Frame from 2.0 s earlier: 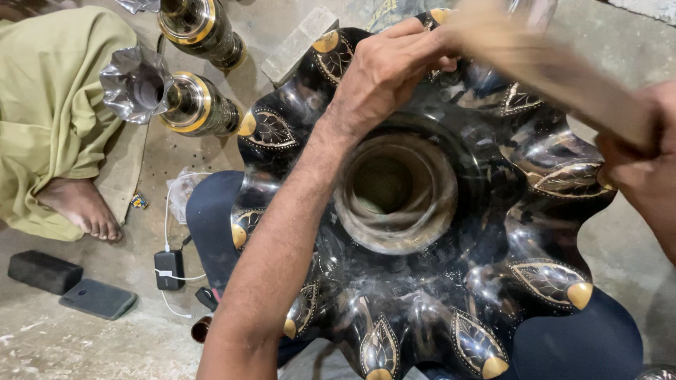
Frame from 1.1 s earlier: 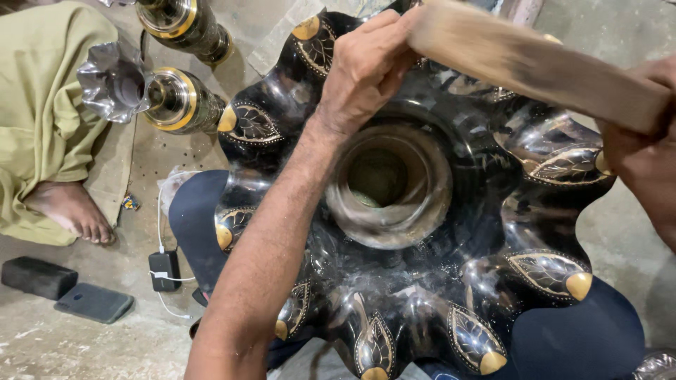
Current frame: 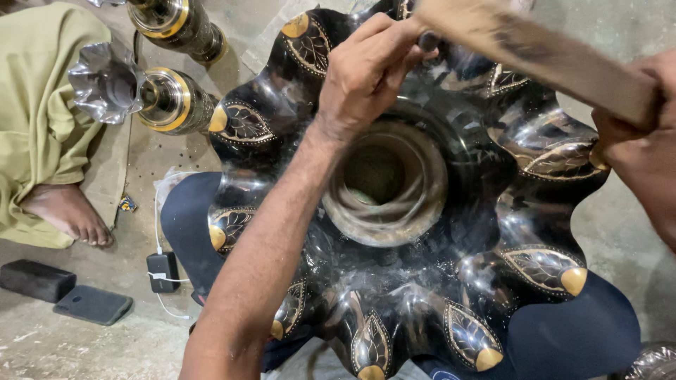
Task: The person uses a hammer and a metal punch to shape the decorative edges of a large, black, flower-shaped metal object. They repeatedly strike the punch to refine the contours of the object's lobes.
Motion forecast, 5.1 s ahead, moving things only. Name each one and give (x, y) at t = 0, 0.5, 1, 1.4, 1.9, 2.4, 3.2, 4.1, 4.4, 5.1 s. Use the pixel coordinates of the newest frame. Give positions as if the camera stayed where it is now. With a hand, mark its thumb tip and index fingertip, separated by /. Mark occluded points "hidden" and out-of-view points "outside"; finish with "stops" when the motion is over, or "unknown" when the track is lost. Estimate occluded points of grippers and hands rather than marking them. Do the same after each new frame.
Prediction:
wooden stick mallet: (537, 58) (561, 49) (517, 51) (499, 47) (491, 65) (531, 48) outside (659, 94) (589, 78) (569, 89)
metal punch: (428, 41) (435, 24) hidden hidden hidden hidden (524, 20) (532, 57) hidden hidden
left hand: (427, 46)/(436, 15) (419, 39)/outside (418, 43)/(412, 32) (408, 41)/(414, 23) (410, 59)/(408, 55) (414, 44)/(414, 41) (529, 44)/outside (526, 76)/(553, 47) (531, 78)/(540, 52) (494, 81)/(509, 65)
right hand: (598, 108)/(615, 105) (582, 107)/(597, 103) (575, 89)/(610, 57) (577, 91)/(602, 78) (584, 98)/(608, 76) (582, 100)/(611, 89) (641, 159)/(675, 150) (664, 143)/outside (672, 143)/outside outside

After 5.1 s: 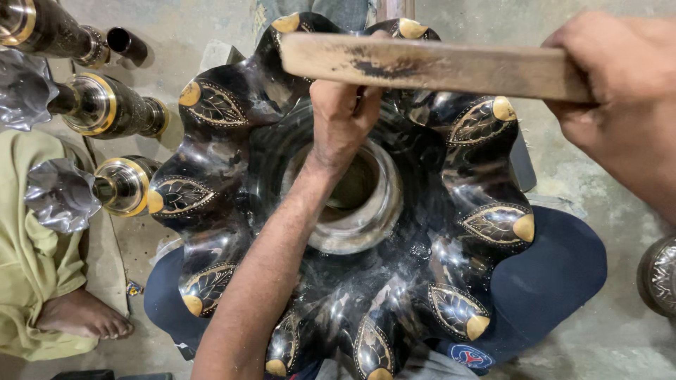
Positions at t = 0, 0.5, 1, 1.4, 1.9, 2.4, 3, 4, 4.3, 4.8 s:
wooden stick mallet: (435, 66) (451, 58) (437, 59) (429, 60) (446, 72) (649, 154) (661, 132) (582, 84) (613, 96) (626, 126)
metal punch: hidden hidden hidden hidden hidden hidden (431, 69) (411, 78) (411, 79) (421, 71)
left hand: (378, 76)/(382, 59) (390, 70)/(380, 56) (371, 78)/(380, 67) (374, 77)/(377, 73) (386, 78)/(390, 58) (405, 42)/(410, 16) (413, 74)/(431, 48) (392, 82)/(408, 57) (389, 80)/(407, 59) (398, 74)/(417, 47)
right hand: (553, 95)/(556, 57) (559, 82)/(556, 58) (548, 88)/(555, 59) (544, 92)/(553, 70) (563, 103)/(565, 77) (614, 162)/(632, 142) (618, 207)/(620, 202) (589, 140)/(597, 145) (583, 157)/(599, 153) (573, 147)/(584, 140)

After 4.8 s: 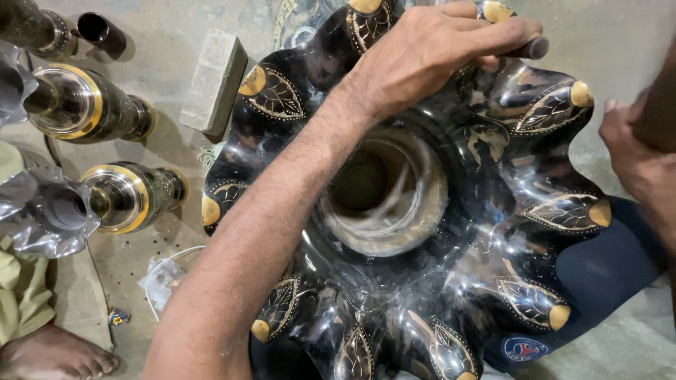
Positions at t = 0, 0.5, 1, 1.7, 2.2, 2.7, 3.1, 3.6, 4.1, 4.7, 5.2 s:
wooden stick mallet: (659, 106) (580, 71) (649, 105) (638, 68) outside (645, 33) outside outside (612, 16) outside (591, 18)
metal punch: (528, 49) (485, 54) (523, 54) (511, 10) (315, 150) outside (405, 115) outside hidden hidden hidden
left hand: (495, 53)/(529, 22) (491, 61)/(512, 38) (485, 66)/(513, 32) (498, 38)/outside (323, 157)/(330, 118) (278, 356)/(253, 365) (444, 138)/(415, 88) (516, 3)/outside (500, 8)/outside (481, 29)/(483, 15) (469, 38)/(472, 21)
right hand: (607, 127)/(616, 120) (610, 124)/(617, 111) (614, 129)/(616, 112) (604, 131)/(611, 131) (623, 110)/(667, 100) (588, 123)/(604, 97) (609, 102)/(632, 73) (663, 93)/(673, 69) outside outside outside

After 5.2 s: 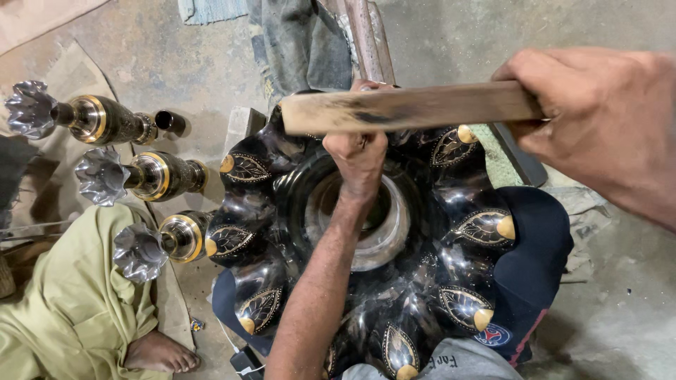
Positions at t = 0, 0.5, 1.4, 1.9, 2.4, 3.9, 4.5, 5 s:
wooden stick mallet: (412, 108) (417, 103) (431, 94) (431, 93) (416, 111) (451, 111) (453, 87) (504, 88)
left hand: (374, 111)/(366, 103) (368, 111)/(362, 99) (377, 99)/(366, 85) (378, 106)/(377, 95) (373, 113)/(371, 106) (377, 112)/(378, 105) (384, 103)/(374, 92) (397, 109)/(384, 83)
right hand: (504, 114)/(511, 92) (512, 94)/(515, 75) (514, 119)/(522, 102) (494, 134)/(506, 110) (497, 136)/(500, 114) (524, 130)/(527, 110) (538, 111)/(540, 94) (511, 123)/(538, 90)

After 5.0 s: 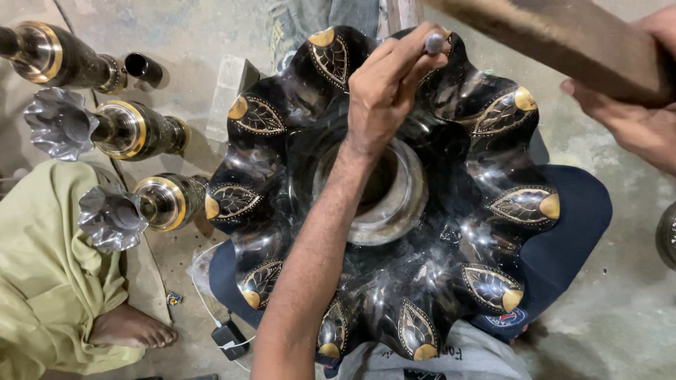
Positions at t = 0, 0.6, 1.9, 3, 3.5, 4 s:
wooden stick mallet: (560, 42) (510, 43) (485, 48) (473, 42) (662, 84) outside
metal punch: (433, 44) hidden hidden hidden hidden (447, 19)
left hand: (439, 59)/(434, 23) (435, 55)/(429, 31) (426, 55)/(422, 42) (406, 59)/(413, 52) outside (431, 47)/(450, 8)
right hand: (562, 83)/(598, 46) (572, 84)/(589, 53) (569, 87)/(568, 50) (558, 72)/(557, 40) (610, 119)/(624, 91) (629, 185)/(625, 194)

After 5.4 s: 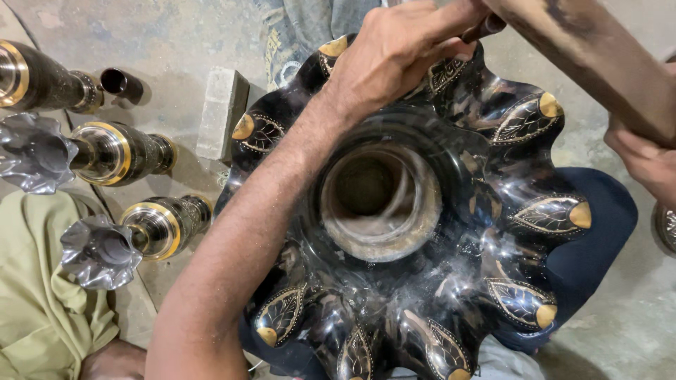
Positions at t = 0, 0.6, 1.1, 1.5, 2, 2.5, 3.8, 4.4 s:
wooden stick mallet: (586, 58) (545, 47) (613, 46) (564, 46) (606, 44) (547, 28) (589, 19) (586, 26)
metal punch: (486, 26) (483, 26) (482, 25) (481, 25) (480, 26) (471, 34) (481, 26) (477, 33)
left hand: (464, 49)/(488, 7) (464, 47)/(485, 3) (460, 49)/(484, 9) (462, 50)/(480, 18) (465, 51)/(486, 4) (470, 53)/(481, 2) (463, 54)/(486, 1) (467, 55)/(481, 11)
right hand: (626, 116)/(633, 108) (623, 92)/(627, 82) (617, 89)/(612, 72) (619, 94)/(614, 74) (594, 99)/(602, 74) (590, 88)/(601, 62) (585, 87)/(600, 55) (590, 97)/(607, 66)

